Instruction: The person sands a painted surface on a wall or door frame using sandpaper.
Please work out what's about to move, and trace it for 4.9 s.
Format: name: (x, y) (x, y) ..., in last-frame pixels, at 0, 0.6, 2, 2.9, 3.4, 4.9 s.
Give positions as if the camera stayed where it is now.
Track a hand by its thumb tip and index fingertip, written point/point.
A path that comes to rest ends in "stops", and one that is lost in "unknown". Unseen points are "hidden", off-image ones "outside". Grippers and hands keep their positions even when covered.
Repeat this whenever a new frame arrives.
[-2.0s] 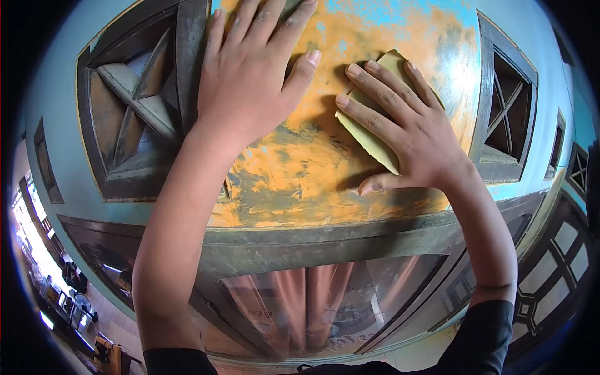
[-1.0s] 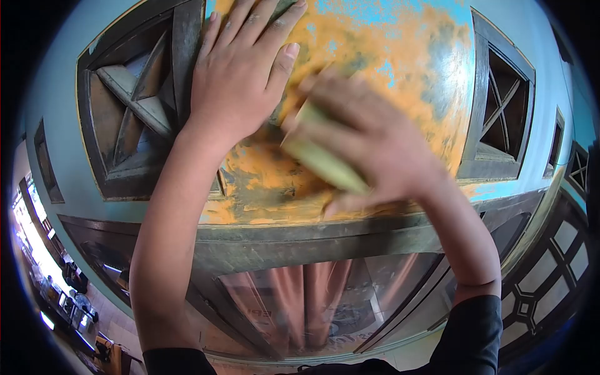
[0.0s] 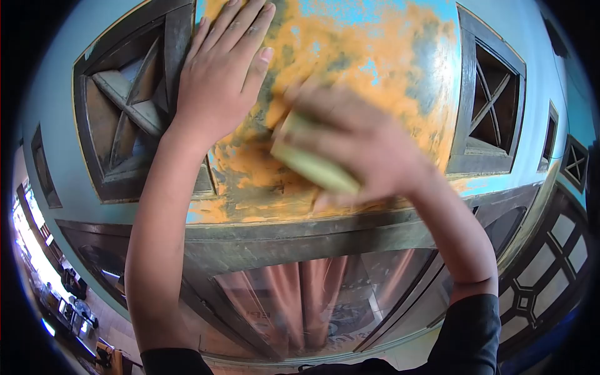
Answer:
yellow-green sandpaper sheet: (321, 148) (355, 158) hidden (389, 63) (402, 120) hidden
left hand: (269, 45)/(262, 4) (272, 52)/(280, 4) (417, 139)/(422, 91) (419, 82)/(422, 41) (421, 141)/(439, 99) outside
right hand: (314, 206)/(285, 129) (342, 217)/(319, 139) (396, 163)/(392, 151) (444, 150)/(458, 106) (480, 155)/(490, 112) (448, 142)/(465, 112)

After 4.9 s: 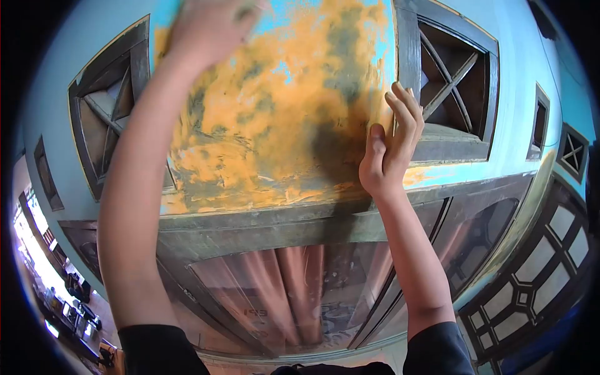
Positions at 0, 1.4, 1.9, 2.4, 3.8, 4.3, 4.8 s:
yellow-green sandpaper sheet: hidden hidden (296, 38) (236, 168) (224, 180) (247, 189) (257, 172)
left hand: (274, 6)/outside outside (331, 35)/(337, 1) (266, 183)/(267, 139) (236, 217)/(252, 193) (230, 221)/(236, 214) (237, 206)/(244, 196)
right hand: (376, 127)/(387, 93) (388, 126)/(402, 96) (387, 126)/(399, 96) (369, 135)/(381, 101) (307, 225)/(314, 184) (252, 225)/(237, 177) (256, 181)/(245, 138)

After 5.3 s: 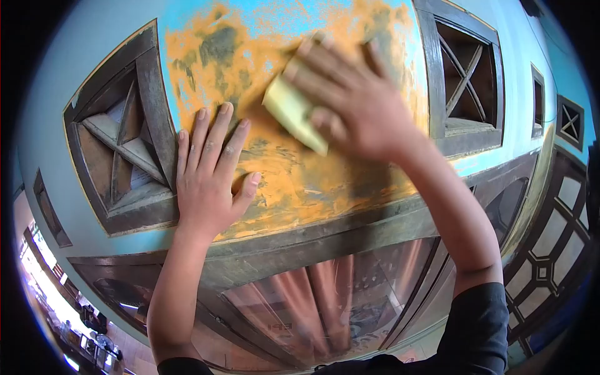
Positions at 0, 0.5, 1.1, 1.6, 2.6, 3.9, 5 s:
yellow-green sandpaper sheet: (305, 101) (303, 6) outside outside (393, 179) (315, 201) (254, 133)
right hand: (314, 108)/(291, 67) outside outside outside (377, 191)/(381, 157) (317, 224)/(296, 199) (243, 175)/(223, 137)

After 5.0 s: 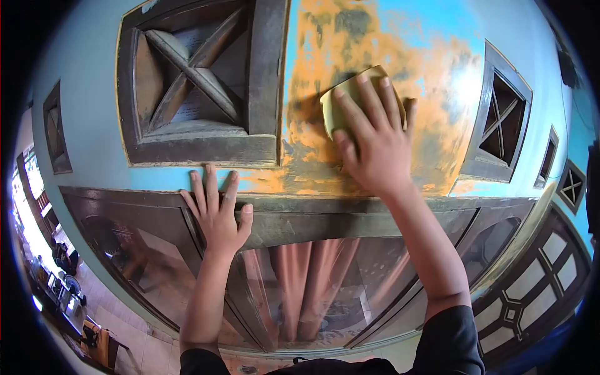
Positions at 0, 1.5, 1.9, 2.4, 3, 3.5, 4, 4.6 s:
yellow-green sandpaper sheet: (361, 105) (366, 204) (423, 208) (433, 203) (459, 202) (449, 206) (454, 205) (458, 201)
left hand: (249, 203)/(233, 173) (233, 205)/(211, 173) (334, 219)/(326, 180) (410, 185)/(418, 150) (430, 186)/(431, 152) stops
right hand: (335, 136)/(332, 98) (347, 220)/(356, 191) (409, 213)/(420, 191) (425, 213)/(435, 190) (449, 208)/(457, 190) (437, 218)/(442, 198) (443, 214)/(451, 195) (444, 212)/(450, 193)

